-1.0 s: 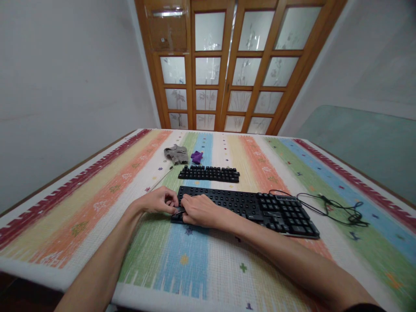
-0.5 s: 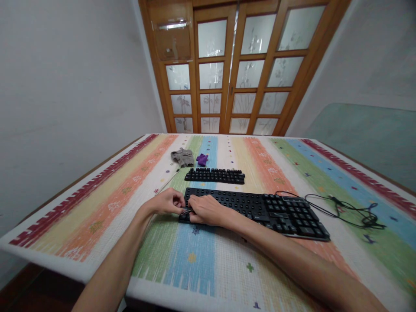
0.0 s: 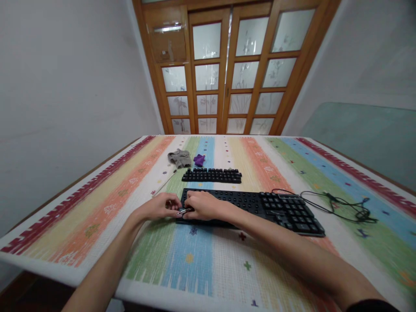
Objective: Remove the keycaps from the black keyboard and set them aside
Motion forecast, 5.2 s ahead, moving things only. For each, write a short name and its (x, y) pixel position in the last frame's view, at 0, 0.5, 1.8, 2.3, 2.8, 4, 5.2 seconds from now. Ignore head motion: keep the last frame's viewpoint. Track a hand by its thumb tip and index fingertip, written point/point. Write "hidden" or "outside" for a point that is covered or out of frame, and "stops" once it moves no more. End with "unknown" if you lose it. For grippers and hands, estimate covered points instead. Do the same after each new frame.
wire keycap puller: (185, 210) (182, 209) (189, 194) (212, 183) (214, 176) (202, 193) (186, 204)
wide black keycap: (181, 213) (181, 214) (185, 191) (183, 184) stops
left hand: (182, 216)/(179, 212) (183, 211)/(182, 212) (183, 192)/(181, 191) (182, 185)/(180, 179) (184, 184)/(181, 178) (185, 185)/(182, 178) (187, 193)/(187, 197)
right hand: (185, 217)/(189, 212) (184, 217)/(184, 209) (186, 197)/(187, 188) (211, 186)/(212, 189) (215, 181)/(216, 189) (198, 198)/(201, 195) (180, 211)/(187, 211)

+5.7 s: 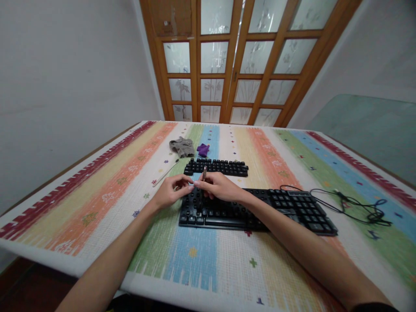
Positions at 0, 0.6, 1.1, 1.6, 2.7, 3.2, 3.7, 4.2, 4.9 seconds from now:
wire keycap puller: (203, 178) (209, 171) (211, 174) (217, 177) (215, 179) (216, 180) (211, 188) (214, 192) (205, 190)
small black keycap: (199, 206) (202, 194) (193, 183) (197, 175) (195, 173) (195, 173) (195, 172) hidden hidden
left hand: (194, 188)/(193, 186) (200, 202)/(200, 191) (194, 186)/(193, 182) (197, 177)/(200, 177) (194, 175)/(198, 173) (194, 175)/(198, 172) (194, 175)/(197, 173) (194, 176)/(197, 174) (192, 177)/(195, 168)
right hand: (193, 185)/(200, 191) (199, 179)/(204, 186) (202, 182)/(207, 186) (207, 187)/(210, 190) (206, 188)/(210, 191) (207, 190)/(210, 193) (202, 200)/(208, 202) (202, 200)/(208, 204) (195, 198)/(203, 204)

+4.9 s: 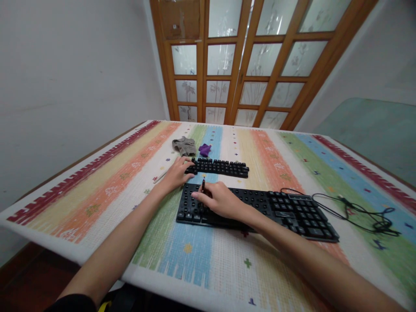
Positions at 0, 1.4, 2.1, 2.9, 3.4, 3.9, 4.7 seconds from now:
wire keycap puller: (203, 188) (226, 172) (220, 187) stops
small black keycap: (202, 209) (214, 188) (198, 178) (192, 179) (195, 179) (199, 178) (200, 174)
left hand: (192, 175)/(196, 167) (213, 193)/(213, 188) (200, 181)/(200, 177) (193, 181)/(191, 179) (194, 180)/(196, 178) (197, 179)/(199, 178) (199, 176)/(201, 175)
right hand: (192, 196)/(201, 202) (216, 172)/(219, 181) (208, 198)/(215, 201) stops

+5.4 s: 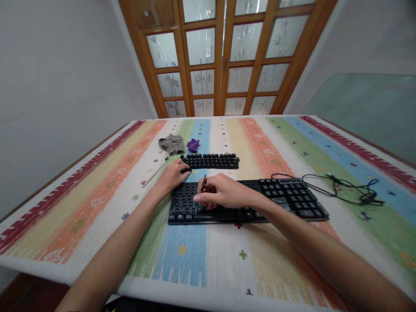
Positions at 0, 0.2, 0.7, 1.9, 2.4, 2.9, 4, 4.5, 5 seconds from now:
wire keycap puller: (204, 185) (202, 187) (200, 190) (207, 187) (208, 191) (201, 206) (217, 178) (221, 171) (212, 190)
small black keycap: hidden hidden hidden hidden (196, 212) (193, 216) (210, 198) (202, 184) (193, 171)
left hand: (189, 172)/(190, 170) (189, 173)/(192, 169) (189, 172)/(193, 168) (189, 173)/(195, 171) (192, 177)/(198, 173) (194, 185)/(194, 188) (212, 213)/(215, 196) (204, 190)/(204, 180) (193, 174)/(199, 168)
right hand: (193, 201)/(201, 202) (192, 203)/(199, 202) (190, 206)/(197, 206) (195, 195)/(202, 200) (195, 201)/(203, 205) (191, 214)/(198, 214) (207, 186)/(210, 194) (211, 178)/(215, 185) (202, 201)/(209, 205)

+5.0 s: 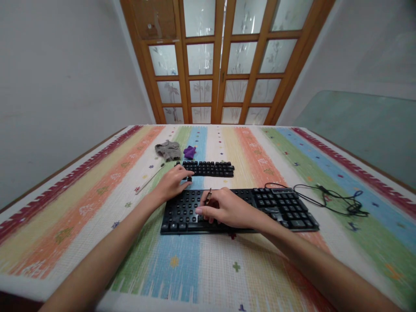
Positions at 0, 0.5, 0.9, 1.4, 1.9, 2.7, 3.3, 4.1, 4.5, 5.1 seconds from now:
wire keycap puller: (207, 199) (197, 209) (201, 194) (202, 193) (211, 182) (216, 177) (214, 195) (206, 199) (208, 192) (213, 183)
small black keycap: (200, 218) (201, 217) (201, 216) (201, 215) (201, 206) (202, 185) (195, 181) (193, 178) hidden hidden
left hand: (189, 182)/(194, 175) (192, 181)/(194, 180) (191, 178)/(191, 181) (190, 178)/(192, 177) (199, 173)/(201, 176) (201, 191)/(204, 186) (196, 184)/(197, 183) (193, 179)/(194, 180) (193, 179)/(194, 180) (193, 179)/(196, 175)
right hand: (197, 211)/(203, 214) (190, 220)/(195, 219) (193, 203)/(197, 207) (193, 200)/(197, 206) (201, 187)/(203, 194) (210, 176)/(210, 182) (205, 211)/(209, 210) (201, 208)/(206, 211) (203, 197)/(209, 204) (209, 183)/(212, 190)

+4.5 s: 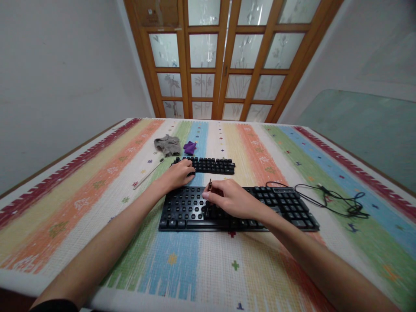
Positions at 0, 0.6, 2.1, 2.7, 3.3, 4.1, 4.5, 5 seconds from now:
wire keycap puller: (209, 190) (214, 181) (225, 167) (222, 174) (221, 192) (225, 189) (222, 192) (220, 195)
small black keycap: (205, 214) (205, 209) (208, 185) (201, 175) (196, 173) hidden hidden hidden
left hand: (193, 175)/(193, 176) (192, 175)/(196, 172) (209, 196)/(217, 178) (203, 179)/(204, 176) (197, 176)/(199, 175) (198, 175)/(200, 173) stops
right hand: (204, 194)/(209, 201) (210, 180)/(212, 188) (218, 170)/(217, 177) (216, 179)/(216, 185) (216, 202)/(218, 206) (218, 199)/(222, 201) (217, 203)/(219, 207) (214, 206)/(217, 209)

